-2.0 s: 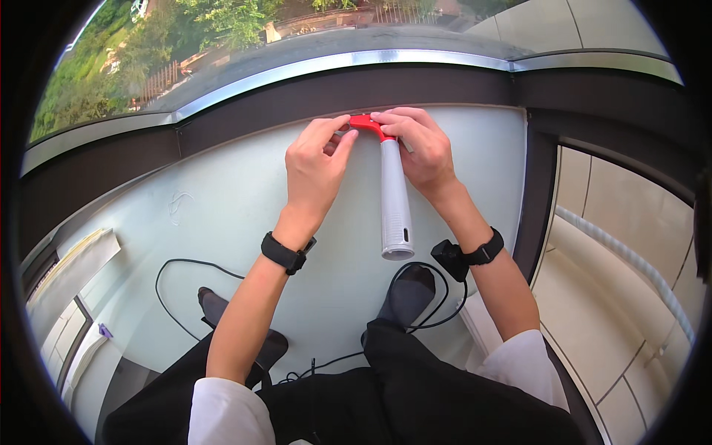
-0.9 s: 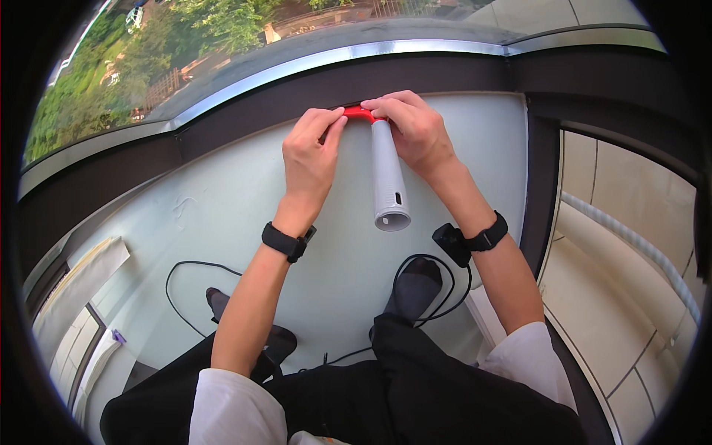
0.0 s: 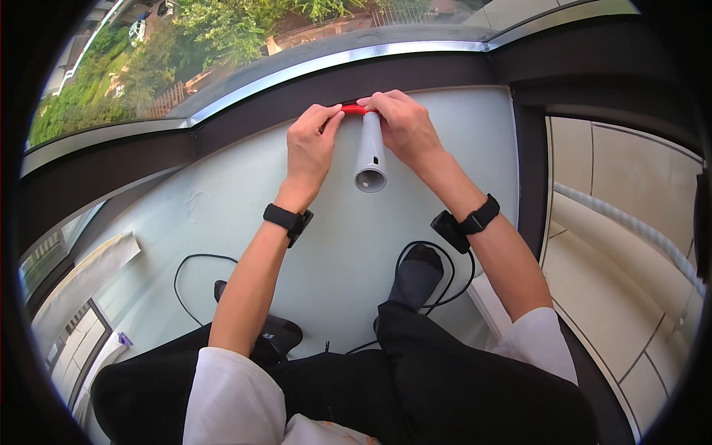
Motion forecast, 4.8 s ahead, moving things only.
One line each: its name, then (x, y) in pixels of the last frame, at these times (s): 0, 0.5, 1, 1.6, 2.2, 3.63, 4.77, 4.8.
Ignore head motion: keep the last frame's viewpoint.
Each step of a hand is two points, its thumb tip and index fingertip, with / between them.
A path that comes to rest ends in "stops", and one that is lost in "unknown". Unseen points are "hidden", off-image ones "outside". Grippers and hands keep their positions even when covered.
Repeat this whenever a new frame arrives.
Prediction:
red scraper with gray handle: (370, 140) (360, 150) (345, 161) (360, 161) (485, 151) (386, 175) (385, 143) (386, 142)
left hand: (339, 111)/(339, 105) (341, 110)/(344, 102) (338, 111)/(339, 103) (336, 120)/(339, 112) (343, 161)/(337, 123) (400, 169)/(406, 148) (382, 163)/(392, 129) (383, 162)/(393, 128)
right hand: (374, 110)/(372, 106) (373, 118)/(365, 107) (369, 127)/(361, 113) (378, 127)/(374, 120) (444, 127)/(452, 124) (409, 156)/(412, 145) (412, 140)/(419, 130) (414, 140)/(420, 129)

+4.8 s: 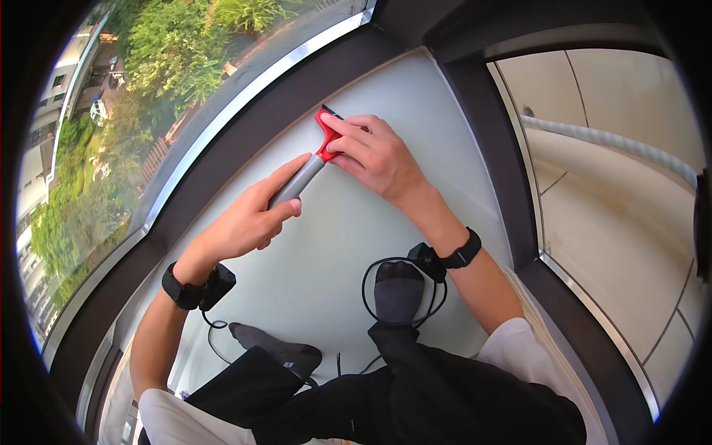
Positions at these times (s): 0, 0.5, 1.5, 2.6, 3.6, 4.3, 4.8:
red scraper with gray handle: (304, 177) (324, 156) (377, 115) (382, 112) (376, 113) (376, 111) (387, 110)
left hand: (302, 204)/(308, 156) (321, 183)/(329, 137) (373, 134)/(384, 97) (378, 130)/(384, 97) (374, 128)/(381, 97) (376, 127)/(384, 93) (384, 126)/(392, 93)
right hand: (337, 156)/(336, 145) (357, 142)/(362, 132) (409, 105)/(407, 71) (409, 109)/(410, 80) (406, 110)/(409, 88) (408, 106)/(411, 88) (413, 106)/(419, 91)

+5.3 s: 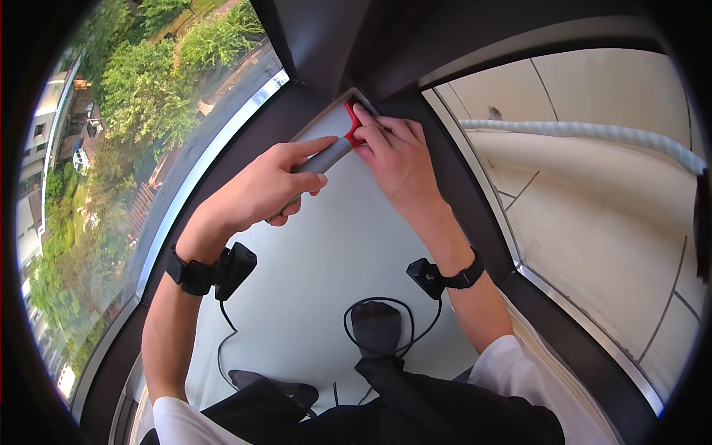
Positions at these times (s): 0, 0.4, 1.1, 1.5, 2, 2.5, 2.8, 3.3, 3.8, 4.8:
red scraper with gray handle: (329, 156) (329, 156) (349, 182) (410, 124) (401, 92) (406, 93) (400, 95) (408, 98) (394, 116) (408, 98)
left hand: (319, 182)/(331, 139) (318, 183)/(332, 139) (359, 200)/(360, 162) (359, 175)/(367, 140) (336, 157)/(341, 130) (322, 151)/(335, 131) stops
right hand: (358, 144)/(355, 119) (359, 145)/(361, 131) (376, 151)/(377, 142) (388, 127)/(394, 113) (384, 108)/(393, 101) (381, 108)/(393, 106) (381, 107)/(391, 105) (385, 110)/(392, 106) (377, 118)/(384, 112) (384, 113)/(396, 110)

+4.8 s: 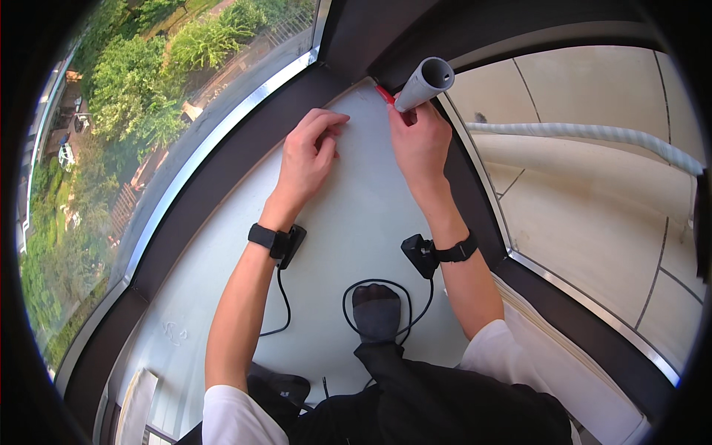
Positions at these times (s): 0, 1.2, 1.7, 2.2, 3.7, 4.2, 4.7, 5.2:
red scraper with gray handle: (414, 91) (351, 145) (351, 148) (346, 143) (349, 140) (344, 141) (302, 183) (335, 148)
left hand: (328, 134)/(346, 118) (329, 138)/(344, 122) (323, 148)/(350, 135) (318, 138)/(345, 129) (334, 131)/(358, 123) (326, 129)/(353, 123) (274, 189)/(303, 172) (336, 338)/(325, 311)
right hand: (391, 103)/(402, 101) (375, 128)/(372, 115) (381, 133)/(375, 111) (376, 127)/(373, 107) (374, 118)/(367, 103) (371, 120)/(366, 102) (329, 156)/(317, 141) (350, 132)/(344, 118)

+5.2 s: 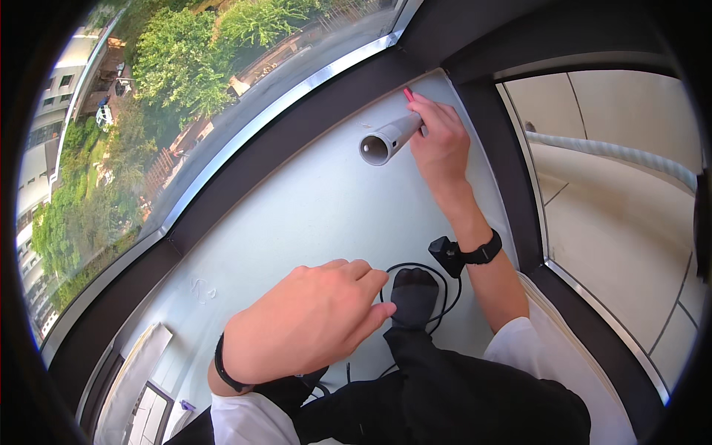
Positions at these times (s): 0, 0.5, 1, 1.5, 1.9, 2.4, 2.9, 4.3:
red scraper with gray handle: (400, 130) (286, 243) (467, 156) (546, 269) (511, 231) (488, 227) (474, 198) (464, 171)
left hand: (384, 309)/(376, 282) (406, 386)/(387, 372) (387, 204)/(386, 180) (419, 171)/(435, 134) (466, 216)/(497, 181) (435, 196)/(479, 164) (431, 163)/(459, 143) (422, 140)/(452, 115)
right hand: (416, 117)/(413, 103) (304, 211)/(294, 203) (445, 159)/(446, 146) (526, 251)/(532, 240) (481, 209)/(492, 192) (471, 220)/(479, 197) (490, 236)/(499, 214) (479, 207)/(484, 189)

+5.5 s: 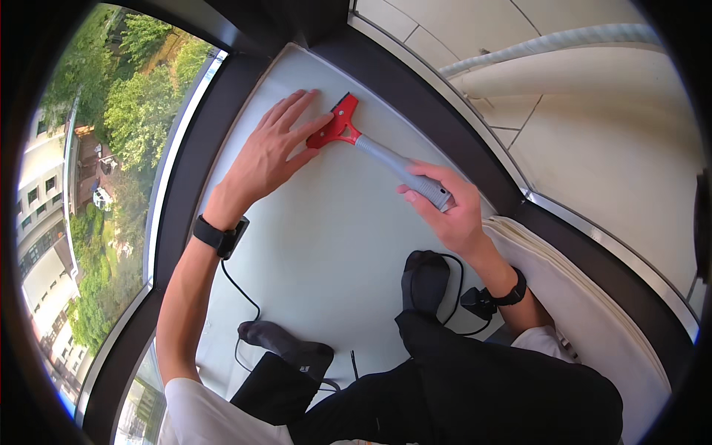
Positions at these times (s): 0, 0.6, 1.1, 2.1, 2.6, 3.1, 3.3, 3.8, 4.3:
red scraper with gray handle: (380, 155) (438, 203) (438, 197) (437, 190) (432, 186) (431, 180) (428, 178) (418, 169) (389, 145)
left hand: (313, 145)/(331, 112) (383, 197)/(407, 159) (389, 173)/(415, 145) (390, 167)/(415, 138) (388, 165)/(411, 136) (384, 160)/(407, 131) (382, 158)/(404, 129) (371, 150)/(392, 119) (342, 129)/(360, 99)
right hand: (415, 192)/(413, 168) (460, 241)/(458, 214) (464, 230)/(463, 203) (465, 224)/(463, 197) unknown

